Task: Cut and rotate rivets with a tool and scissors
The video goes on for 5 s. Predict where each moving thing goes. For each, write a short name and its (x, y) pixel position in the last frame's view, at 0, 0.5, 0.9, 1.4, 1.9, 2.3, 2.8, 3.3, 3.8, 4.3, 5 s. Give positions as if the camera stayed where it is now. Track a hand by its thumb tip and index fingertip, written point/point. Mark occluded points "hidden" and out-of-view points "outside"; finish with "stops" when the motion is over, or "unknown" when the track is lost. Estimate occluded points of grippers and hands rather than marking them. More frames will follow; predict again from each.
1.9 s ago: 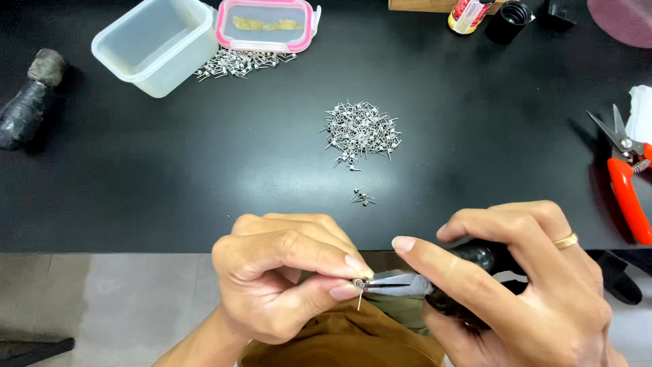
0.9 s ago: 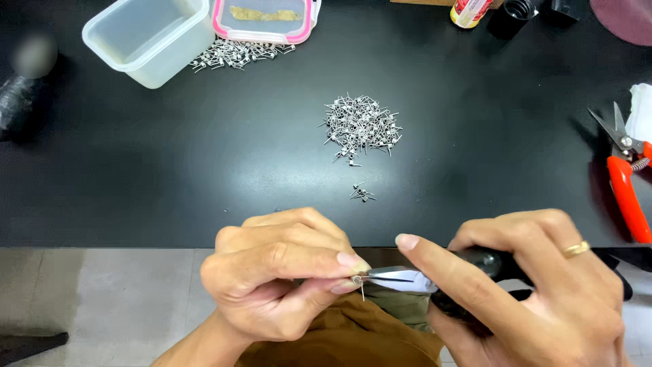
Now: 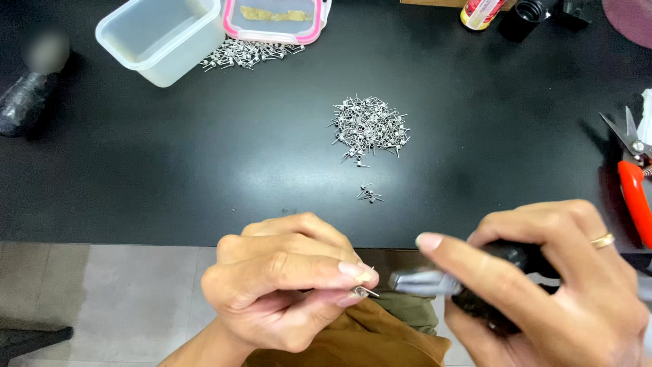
pliers with black taped handles: (475, 283) (460, 286) (465, 293) (464, 289) (463, 282) (466, 292) (462, 286) (470, 288) (489, 259) (457, 233) (399, 283)
small yellow and black screwdriver: hidden hidden hidden hidden hidden hidden hidden hidden hidden (370, 246) (346, 206)
small wire coil with two legs: (362, 292) (364, 295) (360, 300) (363, 289) (368, 283) (369, 297) (369, 292) (366, 292) (366, 286) (412, 241) (378, 206)
left hand: (362, 275)/(356, 273) (355, 271)/(353, 279) (360, 284)/(354, 290) (367, 280)/(358, 276) (371, 273)/(365, 270) (376, 286)/(366, 288) (375, 283)/(367, 280) (370, 283)/(365, 279) (367, 279)/(361, 276) (384, 267)/(416, 247) (360, 224)/(378, 208)
right hand: (455, 255)/(427, 238) (459, 266)/(412, 252) (454, 276)/(403, 265) (441, 279)/(407, 255) (464, 254)/(415, 243) (440, 264)/(409, 256) (440, 260)/(411, 253) (461, 269)/(417, 255) (452, 252)/(434, 224) (435, 232)/(434, 212) (395, 280)/(368, 255)

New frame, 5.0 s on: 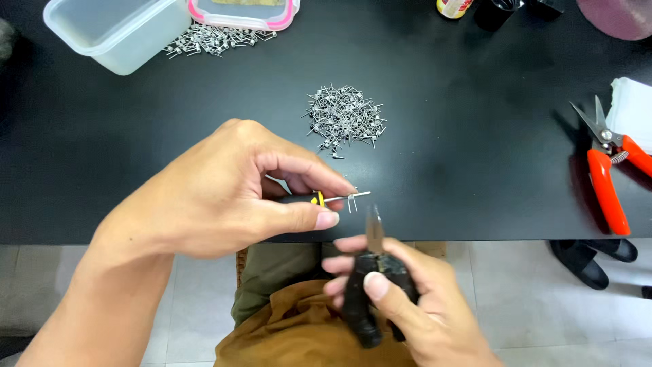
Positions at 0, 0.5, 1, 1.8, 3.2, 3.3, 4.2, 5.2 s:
pliers with black taped handles: (375, 277) (355, 275) (368, 292) (371, 289) (512, 207) (518, 192) (507, 184) (480, 161)
small yellow and black screwdriver: (319, 200) (322, 199) (314, 206) (319, 219) (257, 177) (247, 172) (221, 115) (288, 162)
small wire coil with two legs: (351, 199) (352, 196) (343, 203) (349, 221) (289, 176) (283, 170) hidden hidden
left hand: (333, 218)/(351, 202) (341, 216)/(355, 196) (331, 222)/(342, 204) (337, 233)/(348, 225) (268, 193)/(288, 178) (254, 186)/(283, 174) (234, 122)/(231, 95) (296, 173)/(313, 153)
right hand: (370, 274)/(344, 249) (351, 266)/(318, 248) (361, 290)/(330, 263) (365, 286)/(332, 272) (498, 201)/(495, 179) (504, 184)/(499, 164) (542, 173)/(490, 156) (355, 205)/(358, 206)

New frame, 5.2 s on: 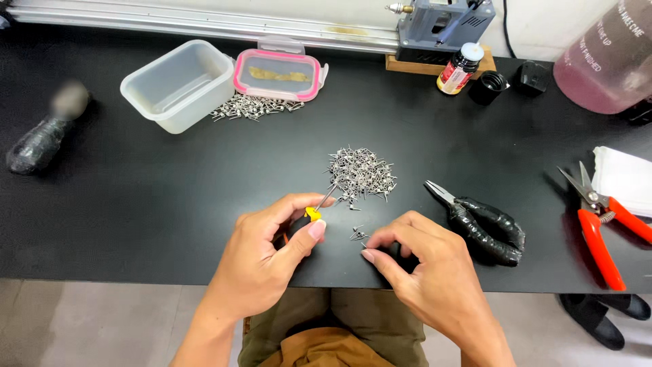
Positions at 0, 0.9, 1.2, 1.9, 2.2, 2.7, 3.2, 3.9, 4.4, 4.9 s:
pliers with black taped handles: (477, 222) (477, 222) (477, 222) (465, 211) (423, 242) (417, 243) (428, 254) (439, 261) (440, 269) (437, 273)
small yellow and black screwdriver: (313, 214) (367, 252) (368, 256) (357, 234) (351, 213) (354, 219) (351, 222) (354, 238) (354, 244) (354, 247)
small wire coil with two legs: (364, 243) (399, 240) (395, 245) (379, 223) (373, 189) (372, 193) (372, 202) (378, 222) (379, 231) (377, 233)
left hand: (320, 225)/(334, 207) (378, 265)/(390, 256) (378, 268)/(393, 263) (365, 245)/(385, 223) (361, 223)/(380, 186) (365, 230)/(379, 188) (357, 233)/(374, 197) (366, 252)/(383, 221) (362, 253)/(382, 231) (360, 257)/(384, 237)
right hand: (369, 254)/(372, 254) (396, 243)/(403, 236) (395, 243)/(394, 244) (478, 248)/(462, 191) (417, 243)/(420, 206) (420, 244)/(415, 203) (424, 251)/(426, 218) (437, 261)/(426, 228) (436, 264)/(425, 231) (437, 264)/(419, 235)

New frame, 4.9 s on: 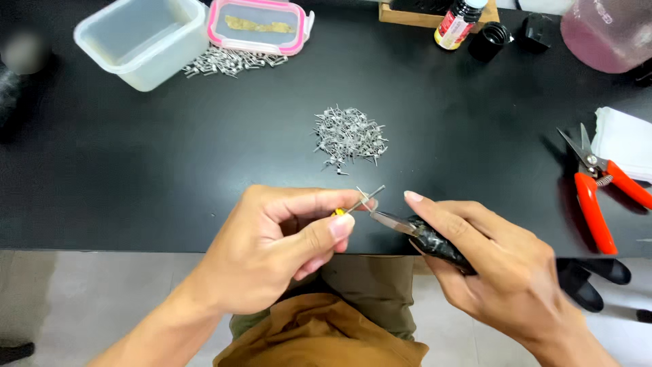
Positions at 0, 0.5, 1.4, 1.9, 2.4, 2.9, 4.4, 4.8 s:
pliers with black taped handles: (428, 240) (431, 240) (433, 245) (426, 265) (474, 271) (444, 284) (459, 278) (445, 296)
small yellow and black screwdriver: (339, 213) (322, 228) hidden hidden hidden hidden hidden hidden
small wire coil with two legs: (365, 199) (357, 203) (353, 207) (351, 209) (340, 245) (351, 284) (347, 286) (348, 289)
left hand: (345, 223)/(372, 203) (344, 222)/(356, 216) (345, 209)/(352, 219) (339, 207)/(349, 212) (339, 248)/(337, 239) (352, 277)/(350, 268) (344, 267)/(339, 266) (343, 259)/(339, 274)
right hand: (429, 231)/(410, 200) (427, 250)/(414, 205) (436, 249)/(415, 208) (418, 277)/(407, 230) (434, 258)/(444, 223) (438, 274)/(402, 248) (443, 263)/(417, 234) (439, 282)/(397, 256)

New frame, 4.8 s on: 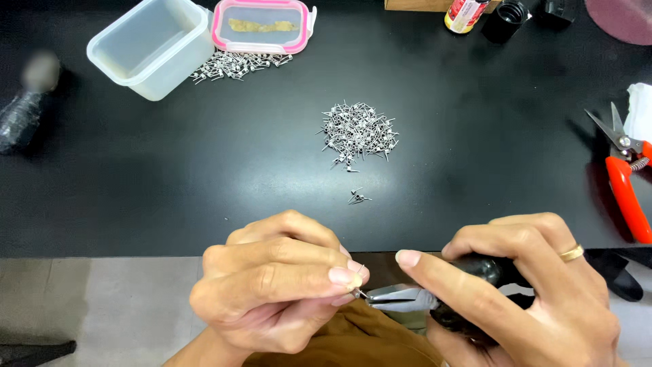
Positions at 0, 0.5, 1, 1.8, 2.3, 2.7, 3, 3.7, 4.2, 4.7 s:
pliers with black taped handles: (461, 298) (457, 294) (449, 292) (457, 286) (464, 291) (459, 291) (486, 278) (448, 240) (402, 284) (386, 286)
small yellow and black screwdriver: hidden hidden hidden hidden hidden hidden hidden (367, 248) (340, 214) (337, 216)
small wire coil with two legs: (358, 293) (356, 294) (355, 303) (364, 293) (358, 299) (356, 298) (365, 296) (402, 240) (371, 211) (368, 211)
left hand: (351, 262)/(346, 278) (348, 272)/(344, 278) (359, 298)/(346, 288) (364, 281)/(357, 282) (365, 288)/(354, 285) (362, 287)/(354, 285) (363, 284)/(360, 283) (379, 264)/(415, 248) (355, 236)/(371, 211) (352, 232)/(369, 211)
right hand: (454, 282)/(409, 256) (463, 269)/(409, 253) (443, 289)/(390, 268) (455, 254)/(410, 250) (425, 260)/(410, 250) (461, 266)/(412, 257) (448, 269)/(434, 234) (399, 245)/(419, 222) (394, 283)/(365, 258) (379, 277)/(346, 266)

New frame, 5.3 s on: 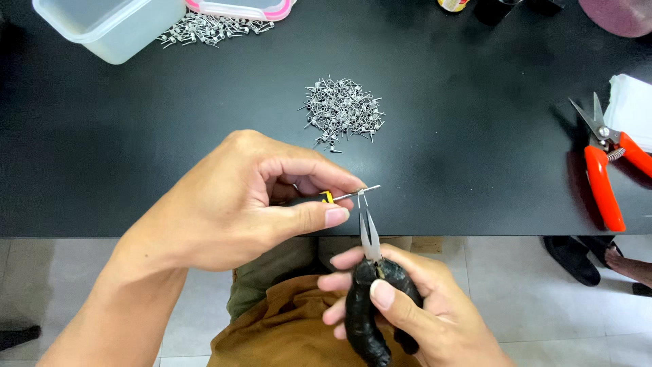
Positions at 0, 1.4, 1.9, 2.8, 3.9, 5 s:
pliers with black taped handles: (377, 285) (380, 282) (429, 232) (443, 227) (517, 169) (517, 169)
small yellow and black screwdriver: (327, 198) (328, 210) (347, 225) (329, 225) (328, 170) (339, 176)
red-handled scissors: (609, 155) (609, 155) (609, 155) (609, 155) (586, 171) (374, 212)
small wire coil with two legs: (361, 194) (361, 207) (384, 223) (365, 222) (340, 140) (347, 141)
left hand: (346, 217)/(361, 195) (343, 225)/(360, 208) (367, 244)/(391, 230) (345, 244)/(367, 227) (344, 180)/(340, 146) (356, 185)/(340, 145)
right hand: (372, 285)/(335, 266) (373, 284)/(338, 262) (419, 236)/(399, 210) (411, 234)/(410, 210) (574, 206)/(548, 156) (364, 235)/(351, 239)

